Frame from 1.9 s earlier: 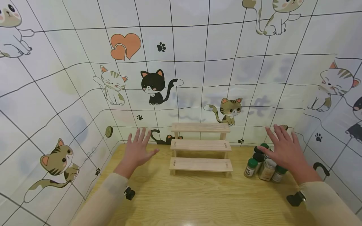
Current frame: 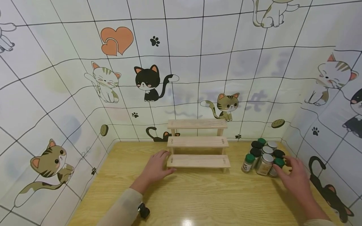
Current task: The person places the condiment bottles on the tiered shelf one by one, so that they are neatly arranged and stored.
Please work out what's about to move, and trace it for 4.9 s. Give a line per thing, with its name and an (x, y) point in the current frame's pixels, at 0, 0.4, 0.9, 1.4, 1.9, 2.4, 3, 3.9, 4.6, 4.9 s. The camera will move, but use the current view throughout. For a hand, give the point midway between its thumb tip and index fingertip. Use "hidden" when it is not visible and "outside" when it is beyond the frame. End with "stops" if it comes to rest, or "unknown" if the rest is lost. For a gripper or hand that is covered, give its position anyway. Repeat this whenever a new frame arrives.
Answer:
small green-capped spice bottle: (276, 168) (276, 168) (279, 168) (284, 160) (276, 147) (252, 135) (226, 124) (193, 113) (181, 115) (180, 116)
right hand: (281, 162) (281, 164) (284, 164) (288, 155) (280, 141) (256, 128) (229, 118) (195, 107) (182, 109) (181, 110)

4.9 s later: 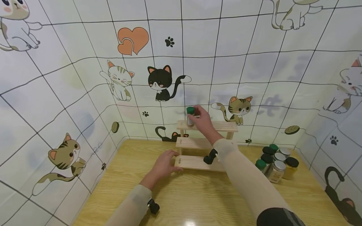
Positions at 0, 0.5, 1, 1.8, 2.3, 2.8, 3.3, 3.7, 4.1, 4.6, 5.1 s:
silver-lidded glass jar of beige spice: (276, 172) (276, 172) (276, 172) (276, 172) (276, 172) (276, 172) (279, 172) (279, 174) (279, 174) (282, 162) (273, 151)
right hand: (191, 111) (195, 114) (207, 122) (243, 142) (271, 150) (281, 161) (282, 166) (281, 169) (280, 168) (282, 155) (276, 141)

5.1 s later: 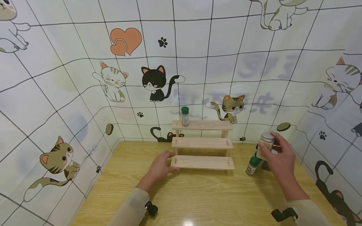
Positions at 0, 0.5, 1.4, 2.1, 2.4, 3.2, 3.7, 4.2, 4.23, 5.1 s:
silver-lidded glass jar of beige spice: (264, 146) (254, 134) (222, 118) (209, 112) (204, 114) (201, 116) stops
right hand: (268, 138) (255, 128) (224, 114) (210, 107) (205, 108) (202, 111) (205, 111) (217, 119) (218, 120) (252, 146)

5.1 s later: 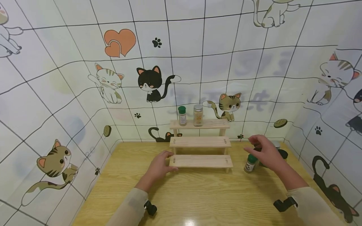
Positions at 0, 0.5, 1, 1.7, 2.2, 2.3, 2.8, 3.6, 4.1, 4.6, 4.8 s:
green-capped spice bottle with white label: (250, 163) (250, 163) (251, 162) (250, 165) (249, 167) (249, 167) (247, 164) (236, 135) (226, 118) (218, 114) (217, 114)
right hand: (248, 144) (257, 154) (254, 157) (251, 161) (250, 163) (249, 164) (247, 160) (236, 129) (226, 113) (218, 111) (217, 110)

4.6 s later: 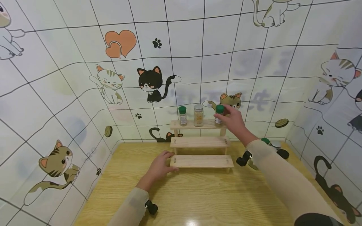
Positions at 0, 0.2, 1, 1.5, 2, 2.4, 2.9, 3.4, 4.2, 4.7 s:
black-lidded jar of yellow spice: (283, 155) (283, 155) (283, 155) (283, 155) (283, 155) (283, 155) (283, 155) (274, 157) (282, 150) (264, 140)
right hand: (218, 111) (217, 110) (217, 111) (231, 120) (260, 133) (278, 142) (284, 151) (281, 155) (290, 149) (275, 140)

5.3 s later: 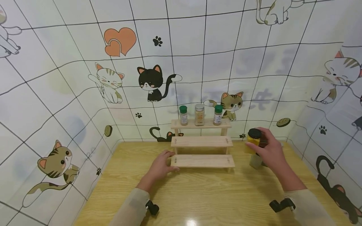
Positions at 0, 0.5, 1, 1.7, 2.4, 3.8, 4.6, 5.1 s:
black-lidded jar of yellow spice: (253, 141) (228, 134) (206, 131) (189, 133) (183, 135) stops
right hand: (252, 136) (228, 130) (206, 127) (188, 128) (183, 131) (258, 144) (276, 150) (273, 154)

